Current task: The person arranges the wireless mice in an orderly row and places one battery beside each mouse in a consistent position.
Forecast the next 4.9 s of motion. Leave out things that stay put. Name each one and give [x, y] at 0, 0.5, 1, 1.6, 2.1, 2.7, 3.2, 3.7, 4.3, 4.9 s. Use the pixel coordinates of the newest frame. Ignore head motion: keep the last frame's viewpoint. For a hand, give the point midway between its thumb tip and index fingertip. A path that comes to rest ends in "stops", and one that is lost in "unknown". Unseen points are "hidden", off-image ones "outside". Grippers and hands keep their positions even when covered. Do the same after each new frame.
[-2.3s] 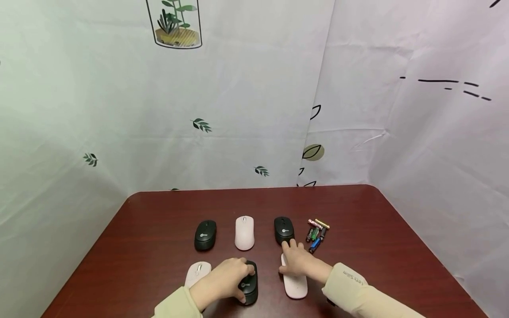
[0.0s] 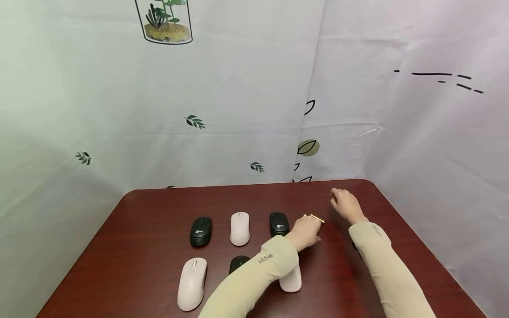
blue battery: hidden hidden hidden hidden [289, 229] [271, 224] [242, 225] [209, 224] [187, 229] [184, 231]
left hand: [315, 240] [316, 239] [311, 246] [304, 245] [290, 235] [273, 228] [245, 229] [209, 227] [183, 232] [179, 234]
right hand: [332, 200] [341, 205] [340, 204] [334, 201] [319, 202] [297, 208] [271, 219] [254, 228] [223, 235] [196, 234]

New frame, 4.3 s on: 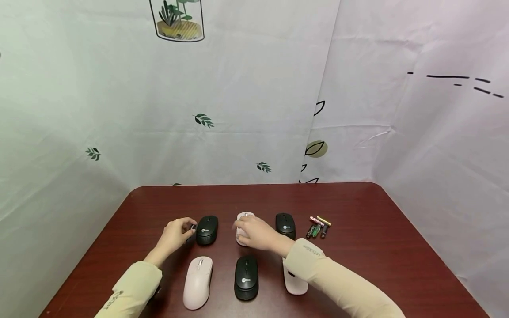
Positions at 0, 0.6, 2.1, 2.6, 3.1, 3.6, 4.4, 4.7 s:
right hand: [230, 235] [203, 233] [199, 236] [198, 236] [199, 235] [196, 233] [197, 235] [206, 234]

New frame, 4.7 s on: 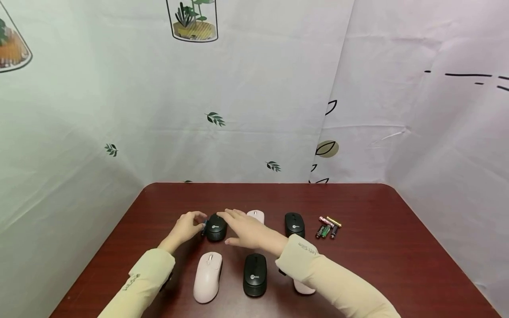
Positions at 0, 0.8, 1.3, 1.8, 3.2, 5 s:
left hand: [200, 224] [221, 216] [250, 226] [276, 237] [321, 230] [324, 237]
right hand: [217, 230] [255, 215] [284, 212] [315, 208] [336, 219] [331, 218]

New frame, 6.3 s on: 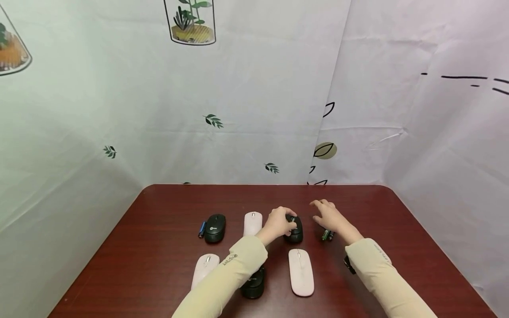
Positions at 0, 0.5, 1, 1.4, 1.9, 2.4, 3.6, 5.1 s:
black battery: [290, 219] [277, 220] [259, 215] [251, 215] [245, 214] [244, 211] hidden [241, 227]
left hand: [294, 222] [277, 223] [258, 218] [249, 219] [243, 217] [241, 216] [235, 221] [239, 221]
right hand: [310, 213] [296, 214] [281, 217] [264, 223] [249, 225] [244, 227] stops

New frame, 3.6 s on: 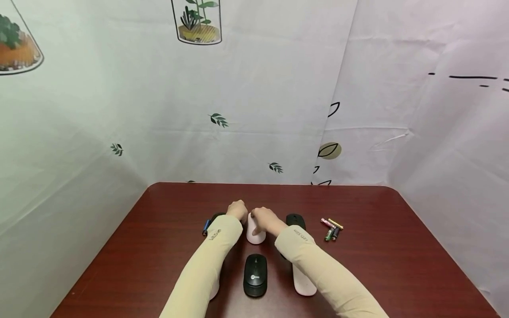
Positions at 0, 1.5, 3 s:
left hand: [238, 219] [242, 220] [272, 220]
right hand: [247, 228] [248, 227] [294, 212]

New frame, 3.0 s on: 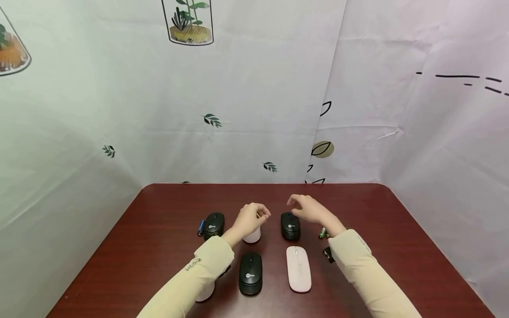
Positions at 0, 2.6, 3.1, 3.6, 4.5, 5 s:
green battery: [323, 233] hidden hidden hidden [303, 224] [284, 215]
left hand: [266, 219] [323, 234] unknown
right hand: [288, 210] [348, 213] [346, 213] [342, 214] [324, 213] [309, 213]

